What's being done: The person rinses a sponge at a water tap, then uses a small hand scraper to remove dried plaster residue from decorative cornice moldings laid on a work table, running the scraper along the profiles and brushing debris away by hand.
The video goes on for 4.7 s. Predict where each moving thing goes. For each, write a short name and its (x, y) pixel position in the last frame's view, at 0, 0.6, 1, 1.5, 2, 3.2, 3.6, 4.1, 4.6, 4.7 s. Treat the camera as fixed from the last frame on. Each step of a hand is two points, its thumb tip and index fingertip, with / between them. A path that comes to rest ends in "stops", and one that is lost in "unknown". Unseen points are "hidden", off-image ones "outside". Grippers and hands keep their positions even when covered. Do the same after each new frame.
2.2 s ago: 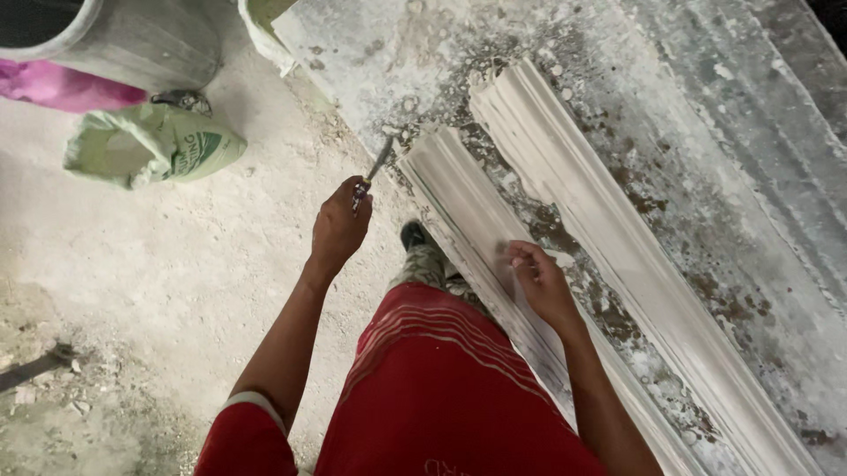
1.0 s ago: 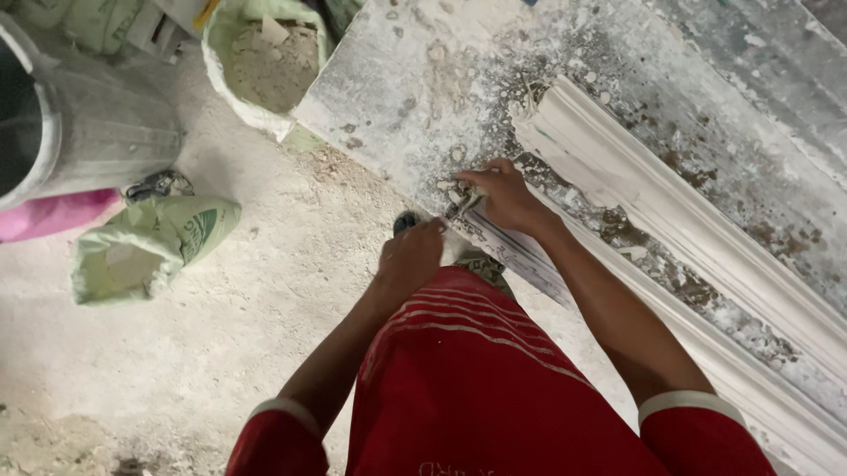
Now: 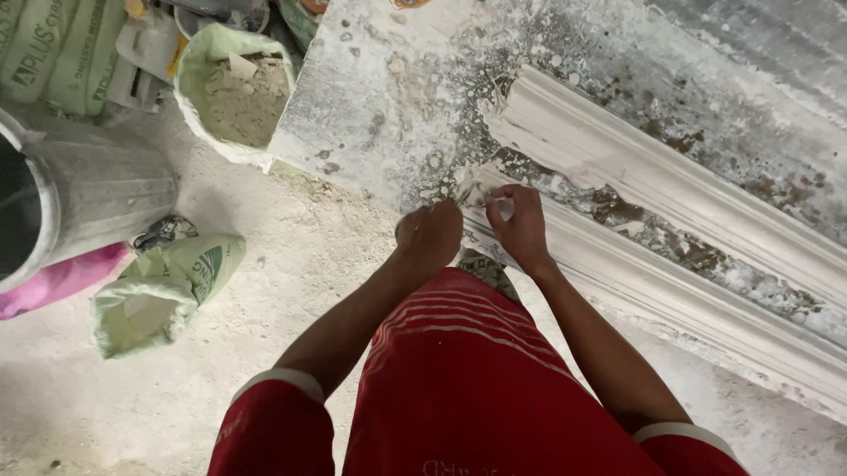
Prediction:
small metal hand scraper: (463, 198) (442, 188) (427, 181) (427, 212) (443, 197) (251, 80) (282, 67) (288, 112) (367, 87) (392, 73)
left hand: (450, 228)/(445, 224) (480, 171)/(469, 173) (411, 197)/(417, 187) (410, 229)/(422, 214) (421, 218)/(434, 202) (264, 99)/(270, 93) (291, 84)/(299, 75) (302, 126)/(288, 105) (369, 121)/(357, 108) (384, 112)/(377, 87)
right hand: (489, 203)/(497, 195) (484, 212)/(490, 202) (485, 210)/(488, 202) (488, 207)/(492, 200) (485, 206)/(491, 200) (467, 194)/(469, 166) (465, 198)/(465, 179) (487, 201)/(486, 185) (490, 210)/(488, 198) (509, 222)/(507, 212)

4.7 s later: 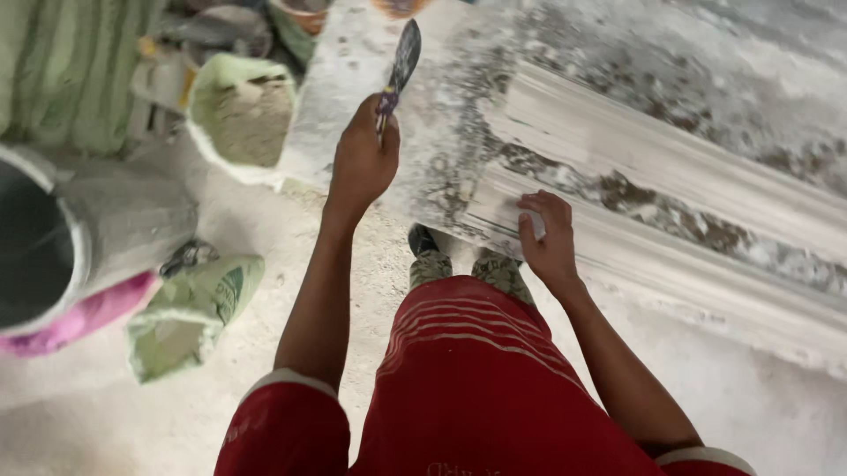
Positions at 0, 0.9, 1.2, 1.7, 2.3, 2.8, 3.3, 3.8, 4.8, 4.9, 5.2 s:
small metal hand scraper: (396, 82) (529, 188) (562, 186) (620, 209) (628, 202) (599, 178) (584, 161) (520, 132) (423, 119) (386, 104) (231, 82)
left hand: (391, 120)/(382, 97) (534, 218)/(522, 193) (576, 221)/(560, 196) (646, 230)/(614, 203) (653, 234)/(635, 214) (638, 229)/(619, 206) (617, 230)/(599, 208) (578, 212)/(557, 188) (433, 141)/(440, 139) (395, 127)/(404, 122) (262, 122)/(265, 126)
right hand: (524, 217)/(521, 207) (575, 246)/(578, 228) (592, 235)/(591, 206) (640, 234)/(625, 207) (646, 222)/(638, 202) (613, 196)/(603, 181) (602, 181)/(598, 162) (540, 156)/(536, 143) (452, 137)/(443, 143) (433, 145)/(421, 144) (452, 140)/(442, 130)

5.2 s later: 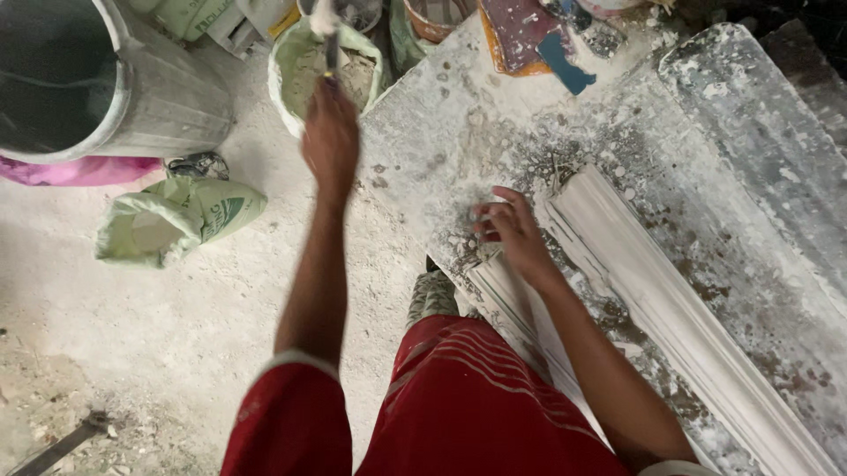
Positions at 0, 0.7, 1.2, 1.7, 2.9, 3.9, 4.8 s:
small metal hand scraper: (331, 56) (371, 105) (407, 69) (545, 182) (526, 200) (558, 239) (592, 269)
left hand: (338, 104)/(339, 106) (381, 132)/(368, 125) (406, 74)/(411, 71) (517, 206)/(521, 179) (491, 197)/(507, 202) (542, 243)/(544, 241) (566, 262)/(576, 268)
right hand: (497, 209)/(492, 194) (529, 230)/(521, 218) (546, 241)/(536, 230) (598, 324)/(591, 313) (628, 395)/(625, 380) (561, 434)/(564, 420) (547, 417)/(551, 404)

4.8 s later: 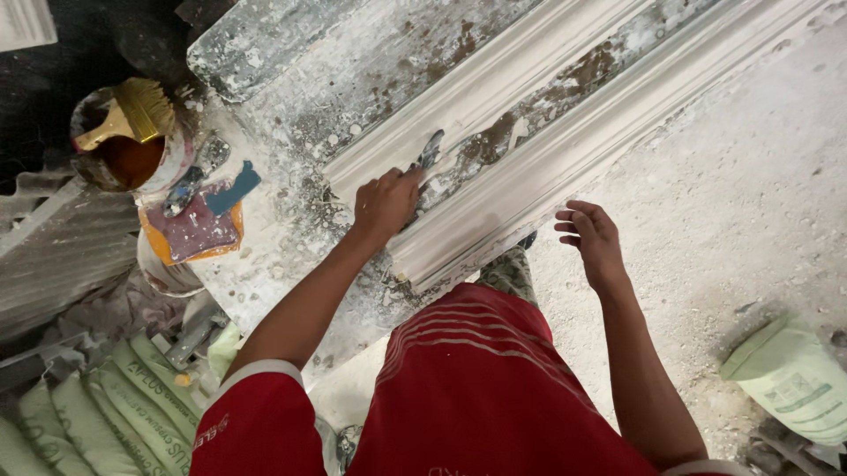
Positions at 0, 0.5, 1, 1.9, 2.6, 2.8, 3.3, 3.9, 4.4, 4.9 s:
small metal hand scraper: (423, 159) (425, 155) (455, 130) (553, 48) outside (610, 3) outside outside outside outside
left hand: (414, 185)/(422, 173) (415, 180)/(422, 168) (436, 160)/(441, 154) (538, 70)/(543, 69) (618, 13)/(624, 6) (598, 30)/(602, 26) outside outside outside outside
right hand: (576, 213)/(567, 204) (573, 219)/(564, 210) (574, 217)/(565, 208) (664, 141)/(649, 135) (734, 81)/(715, 79) (764, 92)/(746, 88) (817, 35)/(795, 33) outside outside outside

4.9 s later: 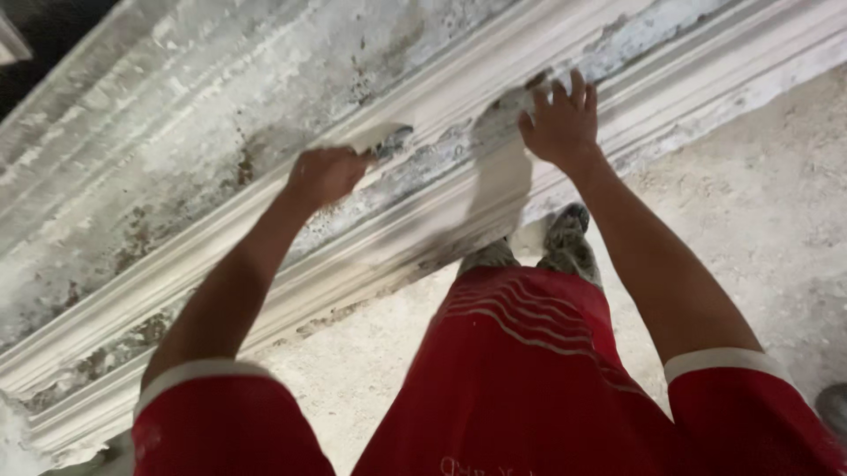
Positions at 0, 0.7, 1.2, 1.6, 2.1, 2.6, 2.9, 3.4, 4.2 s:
small metal hand scraper: (385, 145) (422, 122) (484, 81) (490, 77) (555, 41) (576, 37) (589, 33) (634, 8) outside
left hand: (357, 170)/(368, 162) (402, 147)/(417, 136) (459, 107)/(462, 110) (476, 104)/(486, 100) (523, 78)/(531, 71) (553, 68)/(568, 52) (560, 72)/(575, 54) (621, 42)/(628, 34) outside
right hand: (520, 115)/(537, 87) (527, 117)/(531, 104) (532, 114)/(536, 102) (534, 109)/(542, 98) (533, 121)/(536, 110) (657, 51)/(658, 41) (655, 56)/(657, 49) (735, 24)/(732, 16) outside

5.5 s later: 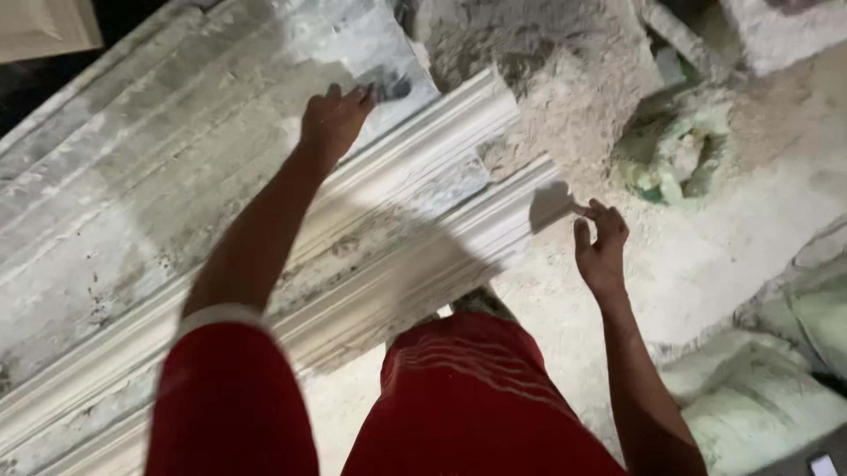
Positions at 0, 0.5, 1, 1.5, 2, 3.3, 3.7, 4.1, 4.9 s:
small metal hand scraper: (384, 91) (396, 82) (445, 82) (469, 86) (457, 22) (303, 150) (214, 394) outside outside
left hand: (362, 103)/(372, 87) (385, 105)/(393, 98) (423, 93)/(436, 71) (430, 108)/(447, 83) (448, 36)/(446, 27) (306, 188)/(298, 180) (238, 412)/(239, 407) outside outside
right hand: (580, 222)/(580, 209) (572, 219)/(570, 207) (564, 219)/(563, 207) (561, 214)/(560, 200) (570, 213)/(571, 199) (488, 183)/(482, 173) (325, 245)/(317, 235) (164, 456)/(164, 442) outside

